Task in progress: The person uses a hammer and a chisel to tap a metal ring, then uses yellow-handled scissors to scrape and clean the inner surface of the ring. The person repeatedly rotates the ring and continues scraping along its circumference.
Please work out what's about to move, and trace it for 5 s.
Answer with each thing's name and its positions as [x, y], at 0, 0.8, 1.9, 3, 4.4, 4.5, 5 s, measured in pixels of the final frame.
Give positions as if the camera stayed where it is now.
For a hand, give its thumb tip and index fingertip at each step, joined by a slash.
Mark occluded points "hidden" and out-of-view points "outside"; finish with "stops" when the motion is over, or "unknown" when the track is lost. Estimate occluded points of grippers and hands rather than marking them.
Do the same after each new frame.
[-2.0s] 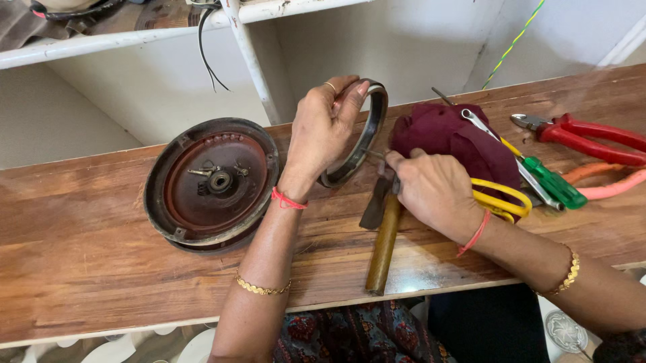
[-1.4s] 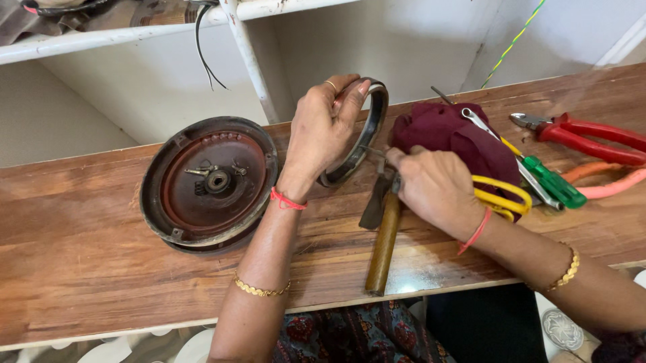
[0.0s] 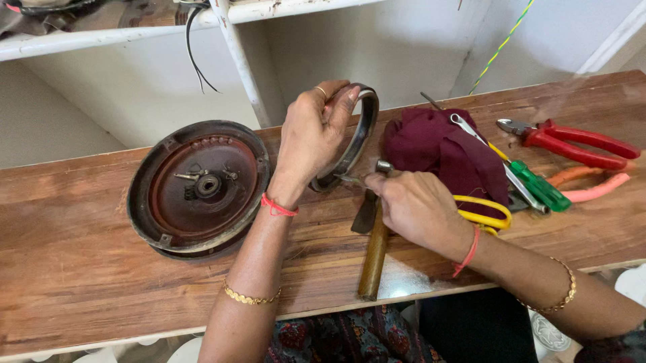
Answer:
yellow-handled scissors: [439, 205] [454, 193] [452, 190] [446, 173] [448, 175] [440, 179] [448, 169]
left hand: [359, 86]/[352, 80] [356, 89]/[349, 85] [357, 88]/[346, 84] [356, 87]/[335, 109] [355, 85]/[334, 109] [355, 86]/[333, 110] [339, 81]/[318, 120]
right hand: [394, 193]/[376, 176] [401, 188]/[385, 169] [398, 182]/[387, 166] [394, 167]/[385, 150] [378, 175]/[388, 167] [392, 179]/[386, 165] [419, 131]/[414, 138]

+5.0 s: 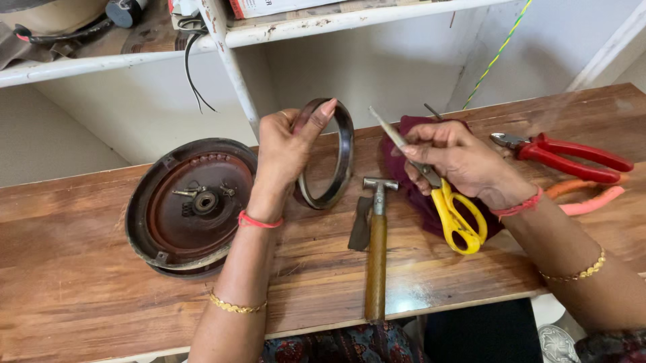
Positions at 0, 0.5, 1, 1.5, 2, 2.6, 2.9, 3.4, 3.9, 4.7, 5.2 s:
metal ring: [325, 153] [335, 170] [340, 184] [334, 185] [334, 185] [334, 185] [334, 185] [334, 185] [334, 185] [337, 176] [311, 157]
yellow-handled scissors: [436, 186] [444, 188] [422, 190] [366, 147] [369, 155] [370, 163] [369, 159] [378, 146] [433, 121] [426, 162] [403, 182]
left hand: [330, 104]/[311, 140] [307, 145]/[292, 143] [307, 155]/[299, 155] [388, 151]/[385, 155] [386, 146]/[383, 171] [371, 181]/[370, 191] [346, 194]/[356, 171] [345, 164]/[342, 156] [313, 104]/[309, 125] [303, 154]/[289, 130] [308, 116]/[298, 98]
right hand: [407, 149]/[404, 156] [405, 164]/[406, 174] [400, 148]/[395, 155] [397, 147]/[390, 134] [382, 192]/[370, 176] [425, 175]/[419, 176] [430, 172]/[418, 167] [406, 162]/[412, 112] [414, 117]/[426, 115] [405, 162]/[406, 151] [385, 188]/[394, 177]

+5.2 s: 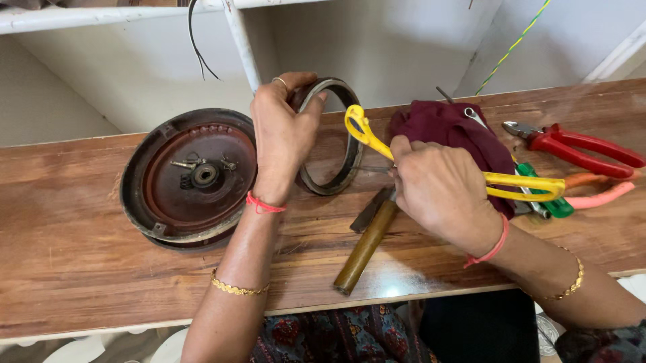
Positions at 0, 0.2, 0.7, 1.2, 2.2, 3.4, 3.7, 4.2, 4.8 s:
yellow-handled scissors: [419, 168] [415, 155] [406, 169] [411, 175] [425, 153] [450, 125] [452, 128] [451, 128] [406, 165]
left hand: [323, 90]/[313, 70] [327, 81]/[319, 74] [320, 87]/[315, 81] [325, 86]/[321, 80] [343, 88]/[337, 76] [322, 81]/[317, 73] [323, 84]/[317, 74] [321, 84]/[317, 75] [327, 84]/[321, 76]
right hand: [399, 174]/[410, 162] [394, 160]/[405, 146] [387, 171]/[394, 158] [399, 172]/[401, 164] [393, 158]/[402, 152] [420, 126]/[424, 108] [410, 119]/[422, 106] [418, 116]/[428, 117] [388, 167]/[386, 156]

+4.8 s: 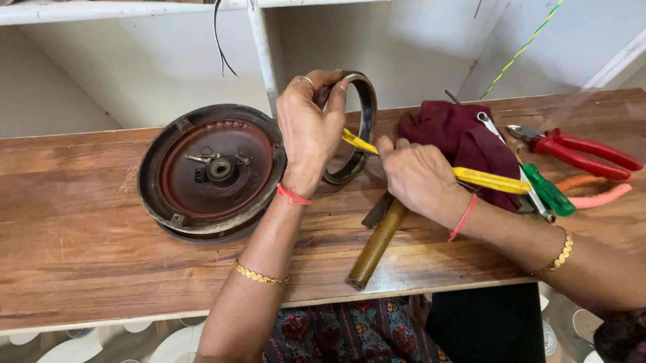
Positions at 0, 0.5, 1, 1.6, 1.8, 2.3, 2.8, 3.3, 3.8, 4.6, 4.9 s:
metal ring: [346, 128] [347, 127] [345, 128] [347, 129] [348, 129] [356, 128] stops
yellow-handled scissors: [414, 163] [411, 158] [412, 156] [414, 160] [417, 160] [417, 170] [419, 176] [419, 177] [421, 176] [420, 178] [426, 168]
left hand: [341, 83]/[336, 75] [339, 83]/[334, 73] [339, 84]/[334, 75] [342, 83]/[337, 73] [343, 84]/[337, 75] [352, 85]/[348, 76] [363, 90]/[358, 77] stops
right hand: [395, 166]/[394, 155] [393, 166]/[393, 151] [393, 165]/[395, 152] [397, 170]/[398, 153] [394, 167]/[397, 156] [395, 178]/[394, 165] [397, 176]/[397, 163] [399, 181]/[398, 168] [398, 181]/[398, 167] [400, 179]/[400, 164] [400, 175]/[401, 160]

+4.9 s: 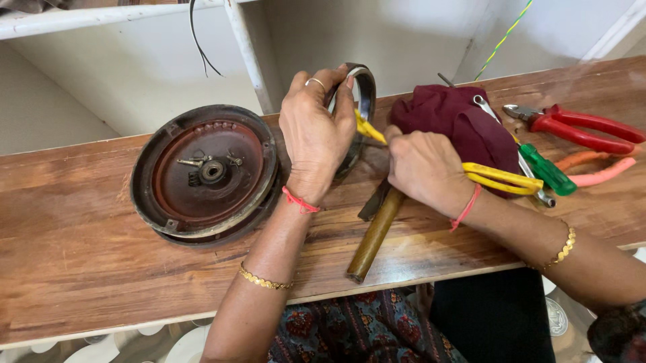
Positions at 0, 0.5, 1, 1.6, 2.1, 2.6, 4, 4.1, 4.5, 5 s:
yellow-handled scissors: [422, 156] [417, 157] [411, 165] [418, 149] [423, 154] [418, 158] [416, 163] [419, 147] [409, 167] [414, 162]

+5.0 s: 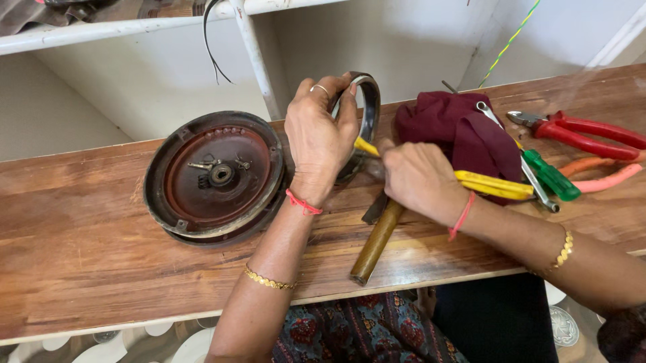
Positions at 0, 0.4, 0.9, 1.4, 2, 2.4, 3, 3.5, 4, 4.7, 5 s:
yellow-handled scissors: [415, 165] [421, 163] [418, 165] [421, 148] [409, 157] [418, 148] [405, 165] [408, 158] [414, 148] [412, 161] [415, 152]
left hand: [349, 89]/[345, 79] [350, 89]/[347, 77] [352, 124]/[332, 143] [352, 97]/[347, 100] [343, 96]/[344, 94] stops
right hand: [394, 170]/[394, 155] [398, 173]/[398, 160] [394, 180]/[391, 160] [401, 154]/[400, 140] [394, 164]/[392, 146] [383, 161]/[394, 148] [390, 163]/[385, 144] [392, 168]/[390, 147] [383, 160]/[390, 147] [388, 176]/[388, 155] [381, 166]/[388, 153]

